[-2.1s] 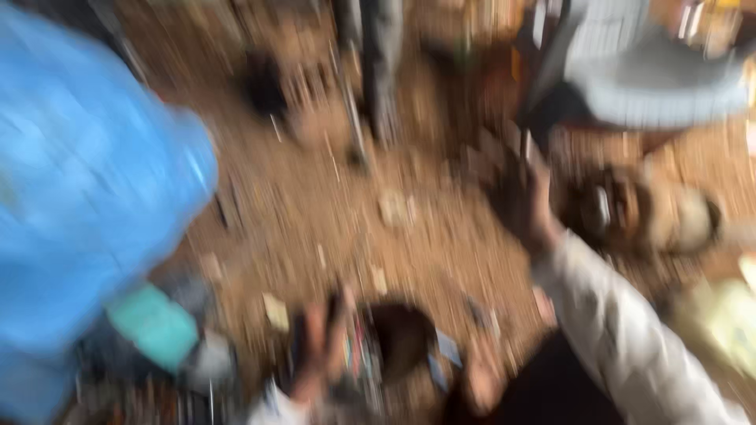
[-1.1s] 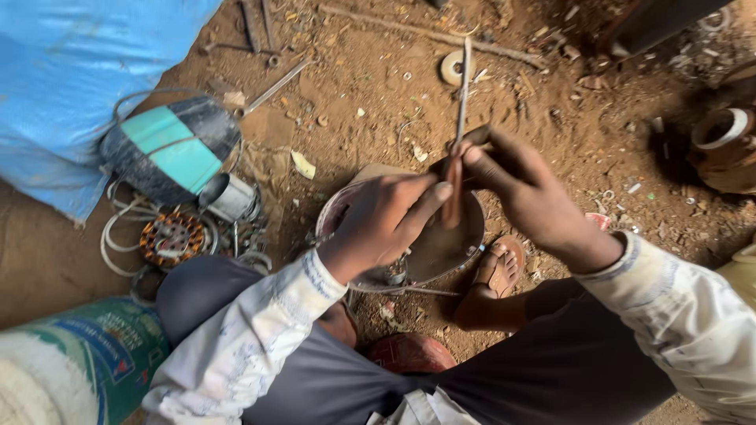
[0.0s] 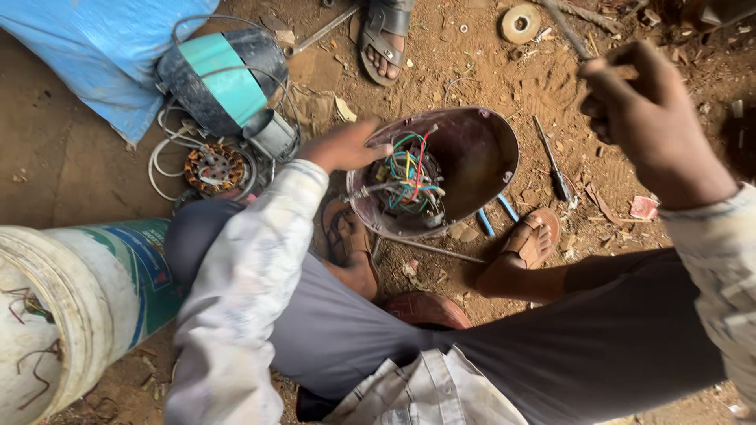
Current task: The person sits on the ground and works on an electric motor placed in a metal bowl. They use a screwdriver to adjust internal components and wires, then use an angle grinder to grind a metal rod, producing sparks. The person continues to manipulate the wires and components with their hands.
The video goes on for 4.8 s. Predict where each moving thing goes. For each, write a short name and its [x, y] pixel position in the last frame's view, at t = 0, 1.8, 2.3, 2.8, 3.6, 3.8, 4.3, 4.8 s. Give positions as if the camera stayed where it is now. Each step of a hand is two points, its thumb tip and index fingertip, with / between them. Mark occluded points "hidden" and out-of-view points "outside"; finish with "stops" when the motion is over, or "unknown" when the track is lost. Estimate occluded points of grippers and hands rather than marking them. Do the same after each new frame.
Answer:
screwdriver with reddish-brown handle: [587, 57] [665, 194] [644, 223] [637, 147] [534, 142] [533, 144] [537, 157] [536, 156]
maroon bowl-shaped motor housing with wires: [433, 172] [590, 140] [581, 156] [577, 148] stops
left hand: [383, 144]/[379, 126] [525, 105]/[526, 97] [501, 94]/[495, 76] [481, 96]/[478, 97] [484, 114]/[494, 113] [476, 116]/[483, 121] [477, 122]/[476, 129] [479, 124]/[473, 132]
right hand: [590, 74]/[595, 81] [618, 188]/[611, 182] [608, 207]/[614, 217] [635, 173]/[640, 172] [538, 166]/[551, 157] [541, 171]/[549, 148] [540, 176]/[552, 174] [537, 182]/[553, 180]

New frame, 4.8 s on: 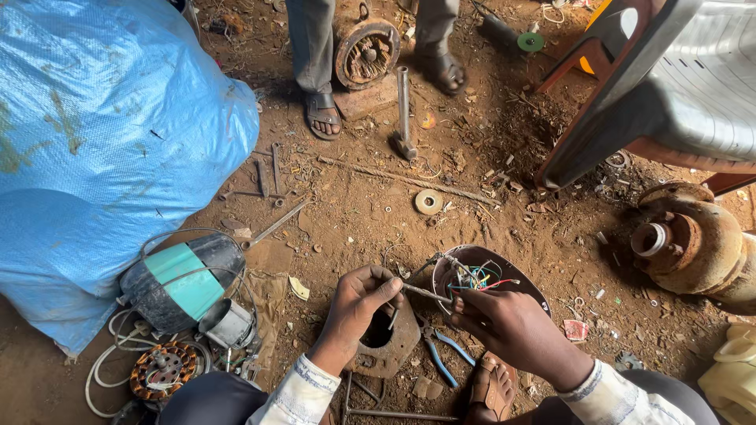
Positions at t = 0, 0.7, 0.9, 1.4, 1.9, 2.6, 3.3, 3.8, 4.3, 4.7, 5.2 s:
screwdriver with reddish-brown handle: [446, 300] [448, 301] [449, 301] [453, 305] [450, 306] [470, 284] [536, 232] [562, 219] [508, 217] [392, 275] [420, 275]
angle grinder with green disc: [502, 33] [502, 33] [502, 33] [502, 33] [502, 33] [502, 33] [502, 33] [449, 179] [473, 229] [392, 356] [349, 332]
left hand: [397, 283]/[396, 288] [396, 280]/[398, 286] [396, 280]/[399, 287] [407, 289]/[404, 296] [402, 288]/[403, 297] [398, 280]/[399, 293] [387, 231]/[379, 236] [467, 181]/[443, 164] [411, 269]/[406, 239] [314, 327]/[335, 305] outside
right hand: [453, 322]/[466, 317] [454, 321]/[468, 316] [455, 321]/[461, 303] [451, 322]/[462, 311] [453, 326]/[462, 311] [470, 301]/[480, 305] [521, 250]/[538, 270] [542, 235]/[563, 258] [477, 260]/[508, 217] [366, 364]/[361, 289] [365, 345]/[395, 302]

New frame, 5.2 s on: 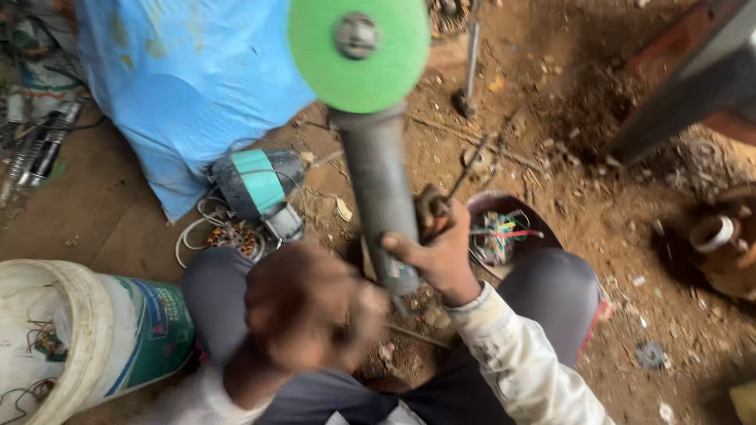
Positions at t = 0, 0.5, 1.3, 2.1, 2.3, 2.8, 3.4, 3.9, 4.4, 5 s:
screwdriver with reddish-brown handle: [449, 198] [411, 211] [432, 240] [453, 245] [453, 238] [487, 169] [470, 162] [473, 163] [474, 159] [468, 161]
angle grinder with green disc: [378, 171] [342, 184] [361, 174] [377, 175] [380, 175] [387, 184] stops
left hand: [368, 299]/[364, 285] [377, 200]/[383, 179] [400, 190]/[404, 189] [408, 183]/[418, 186] [415, 193]/[417, 190] [419, 212]/[413, 201] stops
right hand: [388, 241]/[422, 218] [377, 235]/[395, 225] [383, 271]/[407, 226] [408, 259]/[422, 243] [417, 263]/[425, 239] [485, 180]/[496, 169] [470, 168]/[480, 173] [473, 170]/[487, 178] [474, 167]/[478, 152] [468, 169]/[475, 162]

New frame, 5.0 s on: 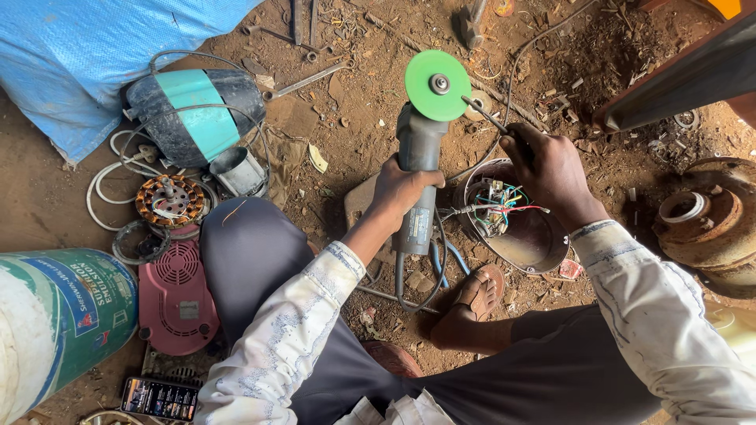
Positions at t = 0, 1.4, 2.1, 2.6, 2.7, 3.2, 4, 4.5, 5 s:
screwdriver with reddish-brown handle: [503, 130] [653, 235] [611, 189] [599, 192] [599, 194] [596, 193] [582, 186] [602, 166] [593, 171]
angle grinder with green disc: [419, 162] [535, 215] [513, 185] [512, 184] [512, 185] [510, 184] [489, 178] [449, 183] [470, 185]
left hand: [441, 184]/[429, 171] [543, 240]/[527, 222] [526, 211]/[511, 199] [525, 210]/[513, 198] [525, 211]/[514, 200] [523, 211]/[511, 196] [503, 203]/[491, 194] [463, 214]/[449, 201] [479, 214]/[466, 196]
right hand: [504, 142]/[509, 131] [647, 243]/[646, 244] [612, 195]/[610, 204] [596, 199]/[601, 207] [597, 199]/[599, 207] [594, 200]/[595, 211] [579, 191]/[582, 193] [603, 176]/[597, 188] [596, 180]/[590, 183]

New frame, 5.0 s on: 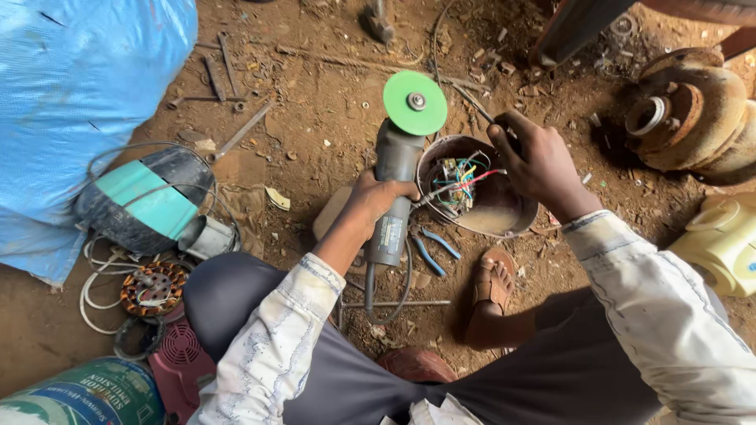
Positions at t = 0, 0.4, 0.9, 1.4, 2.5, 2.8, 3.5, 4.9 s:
screwdriver with reddish-brown handle: [490, 119] [490, 135] [486, 139] [486, 144] [483, 152] [494, 148] [479, 152] [479, 150]
angle grinder with green disc: [397, 172] [405, 168] [406, 171] [402, 172] [402, 175] [394, 189] [388, 198] [398, 177]
left hand: [413, 195]/[400, 183] [422, 190]/[414, 181] [424, 193]/[412, 182] [419, 195]/[408, 182] [421, 197]/[408, 184] [411, 214]/[397, 194] [404, 218]/[395, 200] [416, 199]/[401, 183]
right hand: [493, 127]/[496, 130] [490, 142]/[497, 144] [487, 147]/[495, 157] [485, 154]/[494, 162] [482, 162]/[485, 163] [498, 157]/[502, 166] [481, 163]/[491, 167] [479, 158]/[483, 160]

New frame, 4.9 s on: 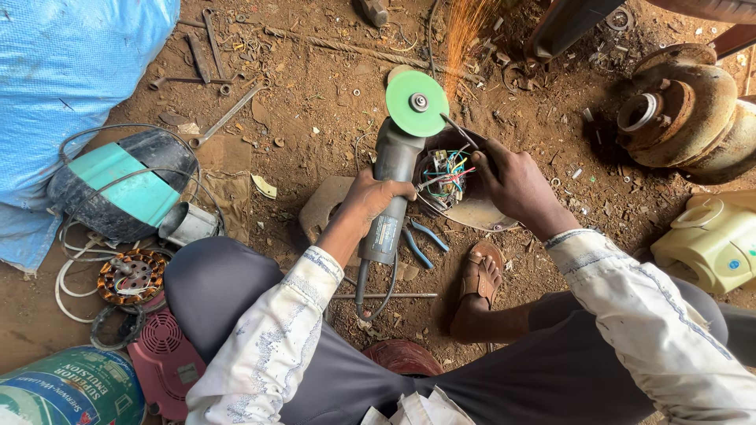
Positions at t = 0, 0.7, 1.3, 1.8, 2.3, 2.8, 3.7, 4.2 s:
right hand: [477, 156]/[480, 158] [474, 157]/[479, 159] [508, 131]/[470, 153] [485, 146]/[481, 158] [482, 142]/[484, 147] [477, 144]/[476, 145] stops

